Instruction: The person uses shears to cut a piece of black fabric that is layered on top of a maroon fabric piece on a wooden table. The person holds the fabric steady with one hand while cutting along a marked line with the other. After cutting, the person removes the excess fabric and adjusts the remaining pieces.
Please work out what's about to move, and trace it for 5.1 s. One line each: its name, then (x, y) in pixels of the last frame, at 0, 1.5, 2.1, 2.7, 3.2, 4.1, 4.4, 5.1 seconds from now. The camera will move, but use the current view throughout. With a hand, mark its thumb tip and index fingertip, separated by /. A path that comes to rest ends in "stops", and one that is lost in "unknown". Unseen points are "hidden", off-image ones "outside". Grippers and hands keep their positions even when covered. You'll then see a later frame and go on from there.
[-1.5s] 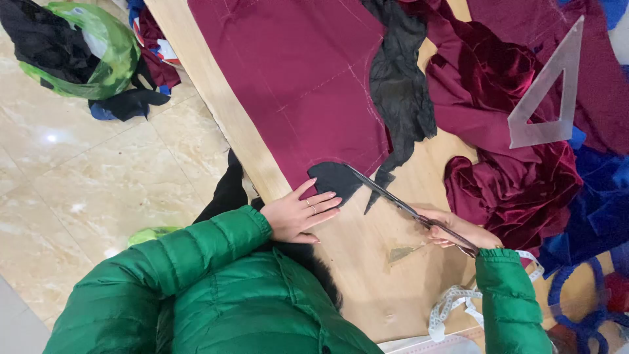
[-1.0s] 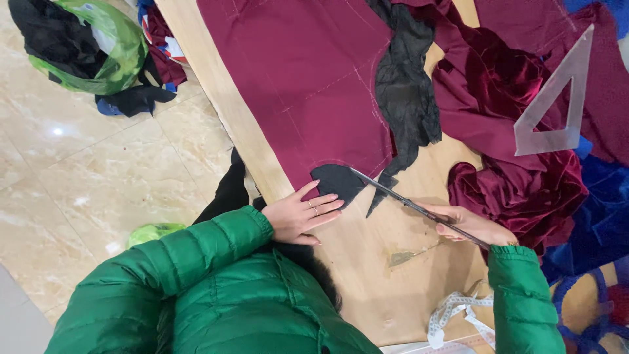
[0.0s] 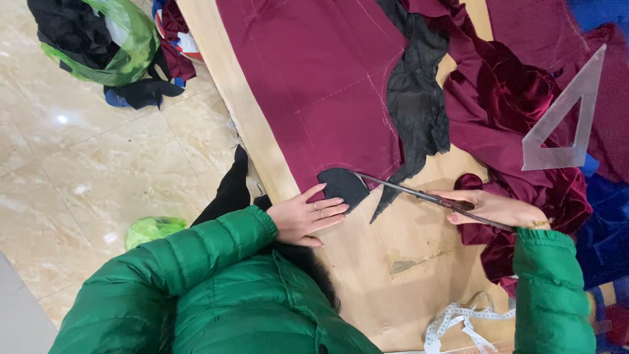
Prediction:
large metal tailor's shears: (434, 200) (390, 289) (363, 271) (360, 264) (358, 257) (355, 255) (355, 252) (356, 267)
left hand: (323, 246)/(345, 216) (313, 209)/(314, 202) (307, 216)/(313, 208) (305, 213)/(311, 202) (303, 212)/(310, 201) (303, 213)/(311, 201) (302, 212)/(310, 201) (326, 232)/(328, 206)
right hand: (446, 221)/(425, 198) (399, 308)/(388, 316) (382, 308)/(356, 268) (372, 295)/(360, 264) (367, 283)/(359, 254) (362, 278)/(354, 251) (359, 275)/(355, 248) (368, 294)/(356, 267)

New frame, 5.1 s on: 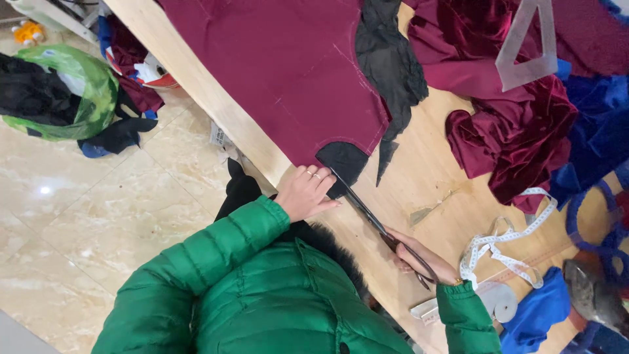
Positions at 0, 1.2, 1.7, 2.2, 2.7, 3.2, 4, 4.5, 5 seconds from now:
large metal tailor's shears: (378, 226) (369, 220) (329, 236) (273, 209) (267, 219) (269, 211) (263, 207) (260, 197) (255, 193)
chalk-marked maroon fabric piece: (281, 65) (278, 66) (258, 34) (264, 28) (265, 25) (266, 22) (263, 23) (264, 21) (267, 19)
left hand: (341, 202)/(335, 178) (297, 176)/(299, 168) (287, 151)/(293, 143) (289, 145)/(298, 139) (289, 141)/(308, 146) (289, 141)/(309, 145) (285, 143)/(306, 146) (289, 136)/(312, 138) (297, 124)/(320, 124)
right hand: (397, 246)/(378, 227) (384, 237)/(369, 220) (343, 266)/(331, 243) (268, 234)/(266, 207) (257, 241)/(267, 224) (258, 229)/(270, 208) (252, 223)/(262, 203) (246, 210)/(252, 195) (244, 204)/(251, 187)

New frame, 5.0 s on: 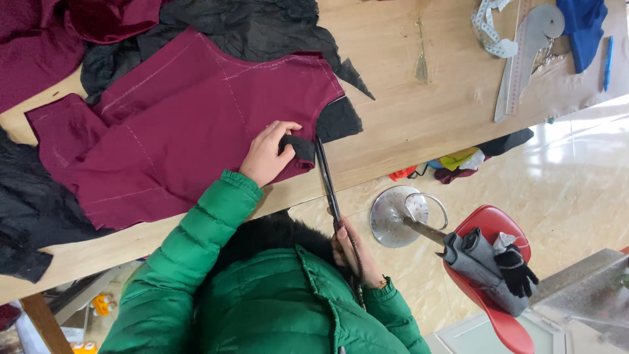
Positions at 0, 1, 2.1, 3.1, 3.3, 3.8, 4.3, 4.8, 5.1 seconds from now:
large metal tailor's shears: (335, 212) (317, 205) (313, 210) (311, 198) (309, 197) (305, 195) (297, 191) (294, 184) (293, 179)
chalk-marked maroon fabric piece: (187, 133) (185, 128) (185, 124) (194, 116) (194, 116) (193, 115) (196, 116) (193, 111) (192, 110)
left hand: (290, 147)/(300, 127) (292, 138)/(311, 119) (292, 155)/(292, 146) (287, 151)/(289, 144) (287, 152)/(288, 144) (285, 151)/(287, 143) (283, 145)/(285, 137) (281, 143)/(284, 135) (279, 141)/(281, 135)
right hand: (342, 228)/(327, 212) (315, 224)/(309, 205) (324, 238)/(305, 222) (317, 216)/(304, 198) (316, 214)/(302, 197) (306, 212)/(301, 195) (298, 204)/(288, 191) (291, 197)/(284, 185) (289, 194)/(278, 180)

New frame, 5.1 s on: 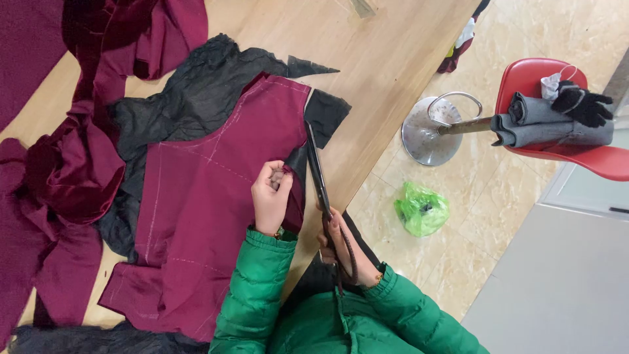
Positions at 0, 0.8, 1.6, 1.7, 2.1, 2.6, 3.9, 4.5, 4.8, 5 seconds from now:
large metal tailor's shears: (324, 201) (320, 203) (347, 187) (362, 175) (380, 189) (405, 143) (405, 136) (400, 139) (398, 142) (399, 147)
chalk-marked maroon fabric piece: (204, 208) (204, 209) (206, 211) (207, 210) (206, 214) (215, 223) (217, 230) (213, 230) (214, 242) (211, 249)
rounded black fabric scrap: hidden hidden (356, 106) (359, 108) (357, 109) (385, 57) stops
left hand: (288, 174)/(286, 167) (288, 174)/(286, 167) (311, 178)/(305, 170) (313, 181)/(307, 171) (305, 177)/(292, 160) (358, 159)/(344, 139) (273, 100)/(274, 102) (285, 133)/(290, 119) (267, 167)/(274, 162) (244, 201)/(242, 198)
right hand: (331, 217)/(313, 209) (328, 214)/(308, 205) (351, 201)/(337, 189) (369, 192)/(354, 185) (396, 209)/(374, 193) (423, 151)/(397, 148) (429, 144)/(402, 148) (426, 149)/(402, 149) (424, 151)/(398, 145) (425, 156)/(397, 148)

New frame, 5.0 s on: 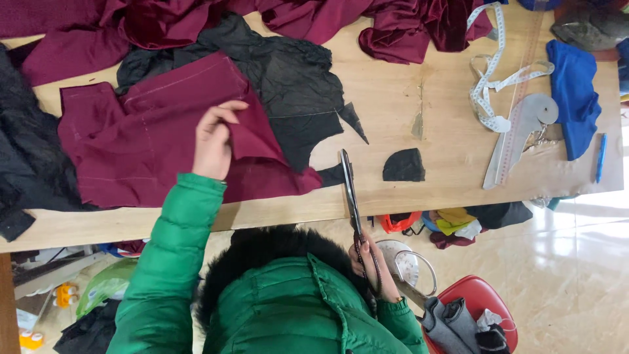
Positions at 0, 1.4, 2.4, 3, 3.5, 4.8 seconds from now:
large metal tailor's shears: (355, 222) (322, 251) (313, 242) (320, 246) (303, 252) (283, 238)
chalk-marked maroon fabric piece: (172, 140) (159, 134) stops
small black fabric strip: (332, 175) (332, 175) (332, 175) (351, 178) stops
left hand: (232, 129)/(233, 125) (289, 219)/(298, 194) (291, 218)/(300, 189) (287, 220)/(297, 195) (268, 218)/(275, 195) (262, 212)/(276, 188)
right hand: (363, 243)/(353, 224) (337, 273)/(317, 263) (313, 262)/(310, 240) (330, 268)/(313, 264) (308, 278)/(309, 256) (277, 264)/(289, 238)

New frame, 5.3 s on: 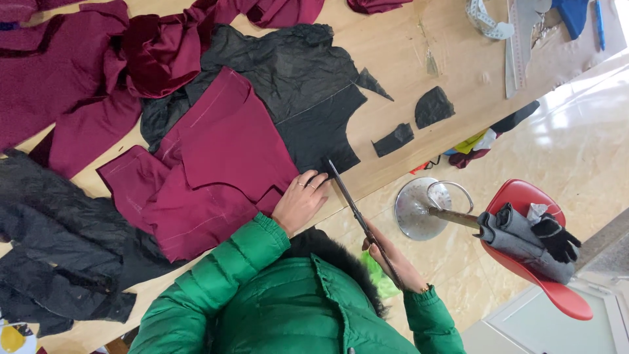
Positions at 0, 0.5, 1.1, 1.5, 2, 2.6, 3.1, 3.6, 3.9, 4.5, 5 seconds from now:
large metal tailor's shears: (361, 220) (352, 214) (341, 209) (335, 207) (323, 194) (313, 183) (309, 175) (309, 173) (310, 169) (305, 163) (306, 154)
chalk-marked maroon fabric piece: (204, 167) (204, 167) (203, 164) (209, 159) (211, 156) (208, 153) (206, 153) (204, 148) stops
left hand: (327, 196)/(330, 182) (327, 197)/(330, 181) (311, 188)/(314, 173) (300, 176)/(308, 166) (297, 172)/(305, 163) (290, 163)/(298, 157) (288, 160)/(296, 155) (277, 147)/(279, 135) (272, 149)/(270, 128) stops
right hand: (371, 246)/(362, 217) (357, 234)/(349, 212) (346, 229)/(334, 212) (336, 222)/(328, 208) (323, 209)/(316, 198) (311, 192)/(303, 185) (308, 180)/(300, 173) (310, 175)/(299, 171) (315, 169)/(300, 169) (300, 166)/(294, 162) (302, 153)/(295, 152)

